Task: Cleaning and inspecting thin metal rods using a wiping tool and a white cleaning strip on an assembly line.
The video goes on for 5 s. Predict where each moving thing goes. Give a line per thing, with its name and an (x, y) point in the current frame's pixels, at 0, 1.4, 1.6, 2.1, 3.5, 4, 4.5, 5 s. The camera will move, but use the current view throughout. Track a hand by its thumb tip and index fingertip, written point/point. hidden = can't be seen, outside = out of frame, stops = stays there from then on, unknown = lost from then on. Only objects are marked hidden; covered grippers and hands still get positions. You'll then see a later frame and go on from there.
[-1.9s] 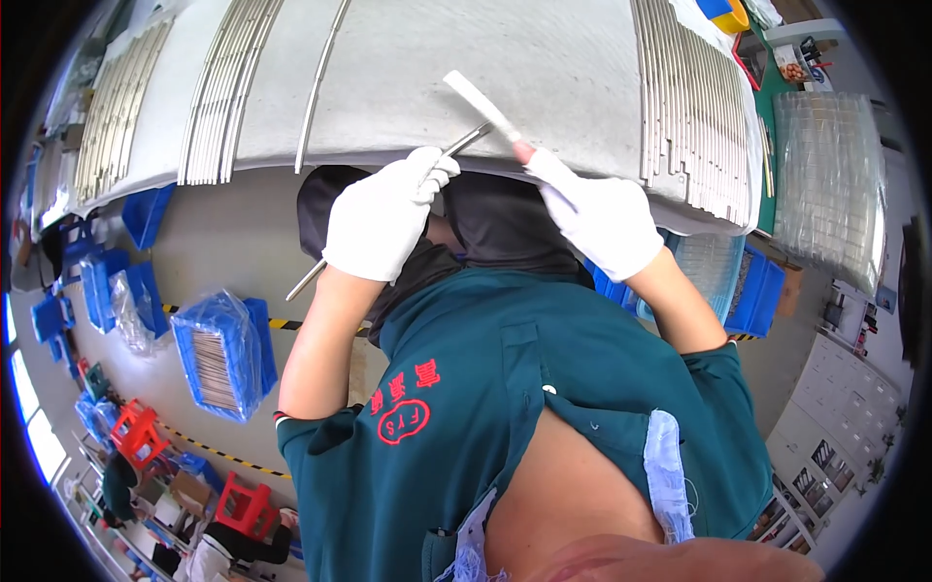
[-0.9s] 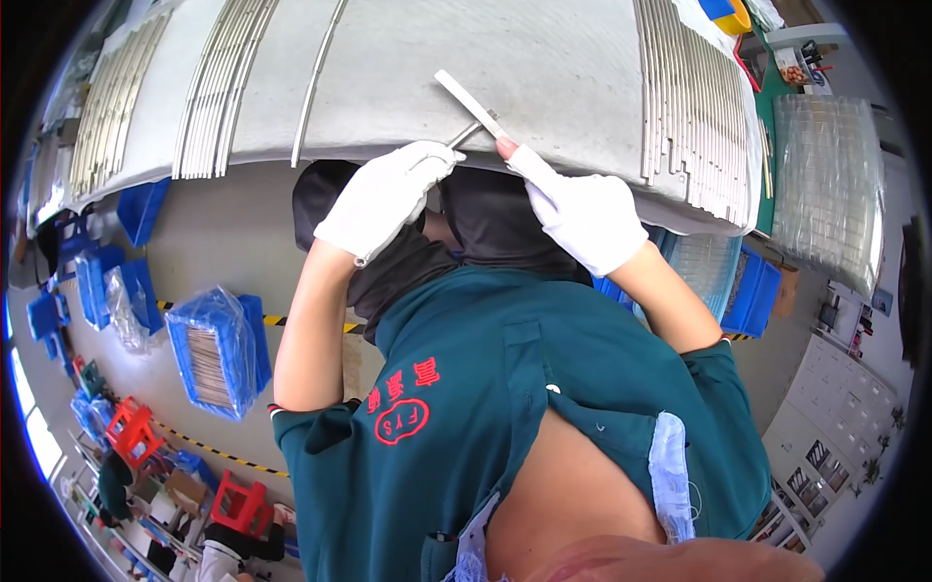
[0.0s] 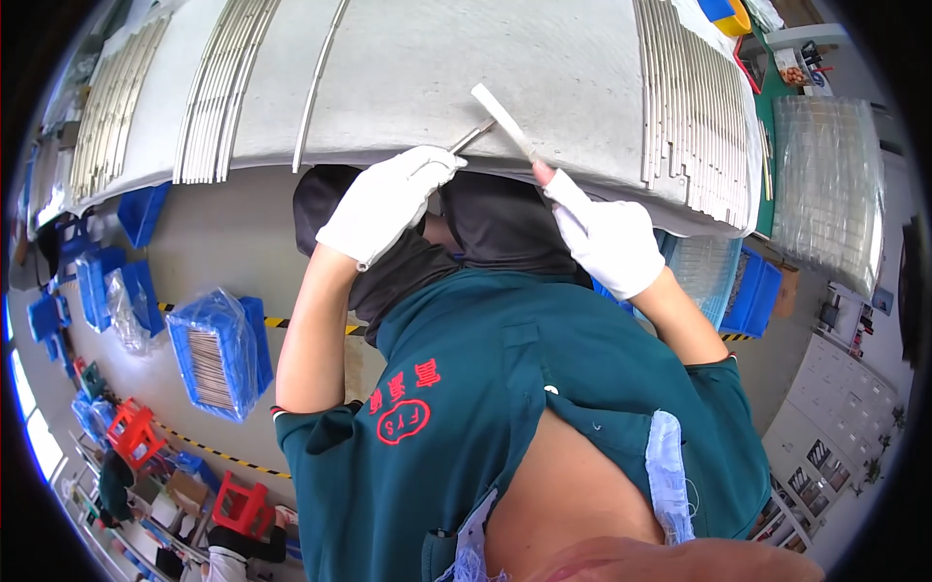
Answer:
flat metal hand file: (508, 125) (495, 115) (488, 94) (519, 108) (503, 94) (499, 78) (647, 78) (582, 29)
thin metal rod: (457, 147) (478, 155) (480, 156) (479, 155) (474, 156) (473, 182) (740, 63) (588, 88)
thin metal rod: (316, 76) (316, 76) (316, 76) (316, 76) (316, 76) (316, 76) (328, 39) (353, 21)
left hand: (435, 183)/(451, 170) (481, 184)/(484, 171) (480, 185)/(485, 172) (479, 184)/(484, 171) (475, 184)/(485, 171) (475, 206)/(483, 193) (348, 94)/(337, 54) (352, 37)/(334, 31)
right hand: (565, 207)/(536, 159) (549, 203)/(524, 153) (539, 198)/(514, 137) (555, 210)/(532, 156) (544, 201)/(516, 146) (527, 187)/(506, 126) (678, 159)/(666, 130) (575, 172)/(586, 114)

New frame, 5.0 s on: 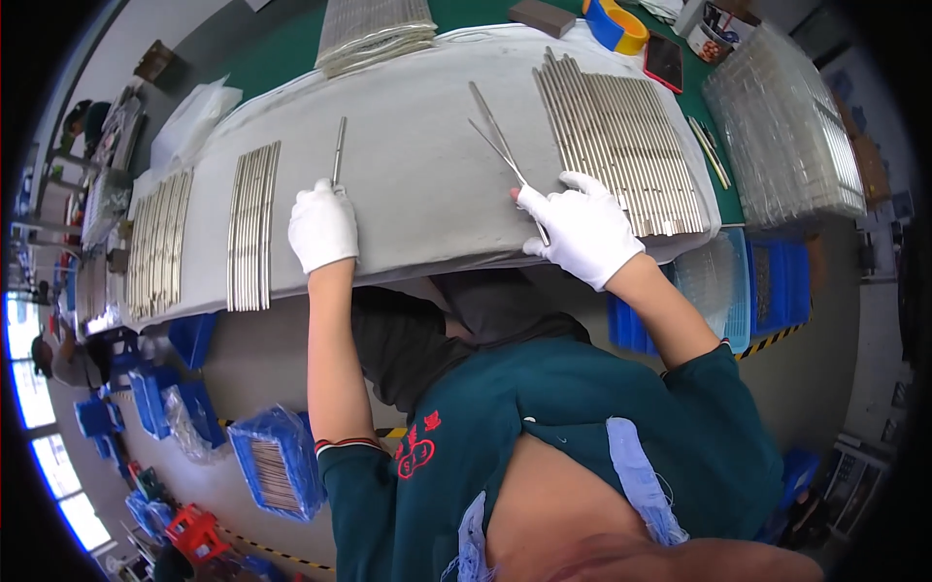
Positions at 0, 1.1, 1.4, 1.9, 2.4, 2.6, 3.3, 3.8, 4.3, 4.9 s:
flat metal hand file: (494, 128) (477, 199) (478, 208) (472, 247) (458, 233) (471, 239) (484, 222) (461, 227) (465, 220) (482, 219)
thin metal rod: (336, 172) (432, 260) (442, 271) (444, 268) (440, 270) (440, 272) (445, 272) (421, 276) (423, 275) (450, 264)
left hand: (337, 188)/(323, 184) (418, 278)/(426, 272) (430, 287)/(432, 280) (431, 289)/(427, 272) (433, 292)/(429, 271) (433, 290)/(431, 269) (433, 289)/(431, 271) (417, 287)/(420, 279) (420, 287)/(427, 281) (442, 278)/(438, 274)
right hand: (531, 247)/(522, 197) (536, 251)/(512, 208) (529, 254)/(511, 225) (535, 284)/(502, 256) (532, 281)/(490, 253) (537, 281)/(499, 255) (536, 289)/(508, 251) (506, 299)/(484, 249) (506, 293)/(487, 241) (530, 284)/(514, 258)

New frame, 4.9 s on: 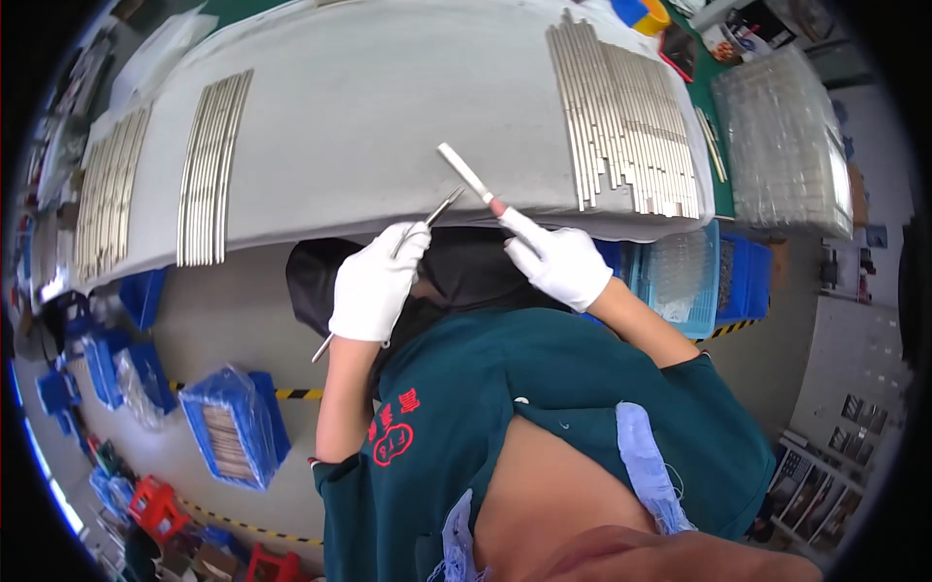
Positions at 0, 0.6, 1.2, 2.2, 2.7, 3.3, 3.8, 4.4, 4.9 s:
flat metal hand file: (467, 175) (467, 182) (470, 191) (452, 203) (458, 161) (463, 207) (450, 202) (464, 168) (459, 173)
left hand: (421, 237)/(415, 232) (421, 242)/(411, 228) (417, 244)/(408, 228) (416, 238)/(423, 242) (417, 239)/(423, 241) (421, 241)/(421, 236) (421, 243)/(428, 241) (431, 241)/(433, 227) (433, 237)/(437, 228)
right hand: (514, 250)/(499, 220) (520, 257)/(494, 219) (526, 259)/(499, 224) (516, 259)/(481, 227) (510, 244)/(485, 207) (523, 267)/(493, 234) (516, 255)/(480, 226) (508, 245)/(488, 194) (506, 250)/(487, 199)

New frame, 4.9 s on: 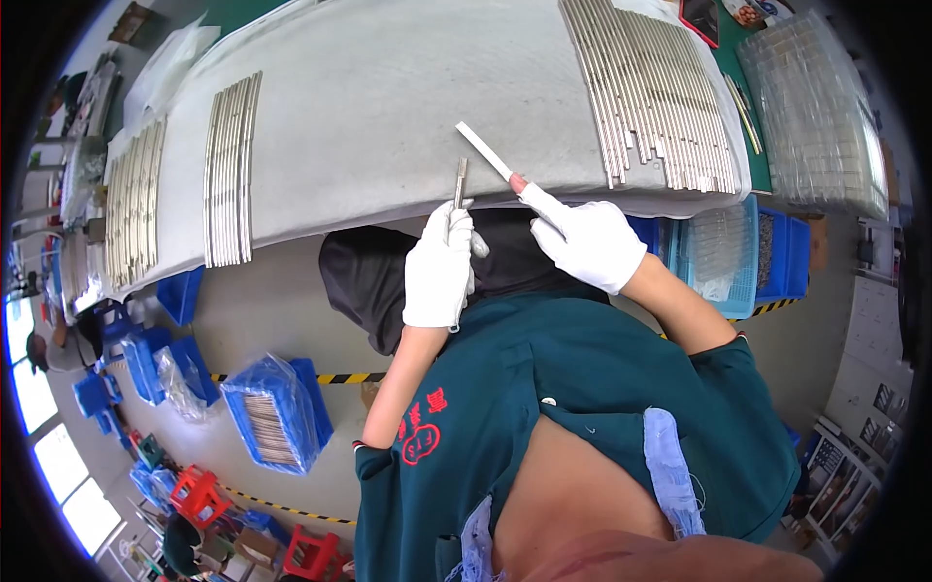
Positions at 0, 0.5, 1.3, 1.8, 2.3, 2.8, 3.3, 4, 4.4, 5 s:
flat metal hand file: (486, 151) (463, 153) (469, 164) (454, 144) (485, 141) (484, 170) (479, 183) (563, 164) (541, 52) (453, 87)
thin metal rod: (457, 199) (458, 199) (460, 202) (458, 202) (457, 203) (455, 199) (461, 199) (510, 324) (617, 61) (482, 44)
left hand: (463, 218)/(467, 207) (463, 223)/(461, 204) (461, 223)/(461, 206) (462, 221)/(464, 207) (460, 219)/(467, 204) (453, 215)/(472, 206) (457, 217)/(474, 213) (503, 260)/(495, 232) (369, 226)/(334, 191) (338, 243)/(311, 217)
right hand: (539, 229)/(517, 176) (533, 230)/(497, 178) (535, 238)/(501, 183) (519, 225)/(483, 173) (533, 222)/(509, 173) (544, 241)/(515, 195) (545, 243)/(503, 203) (575, 182)/(541, 193) (586, 137)/(588, 115) (492, 171)/(469, 144)

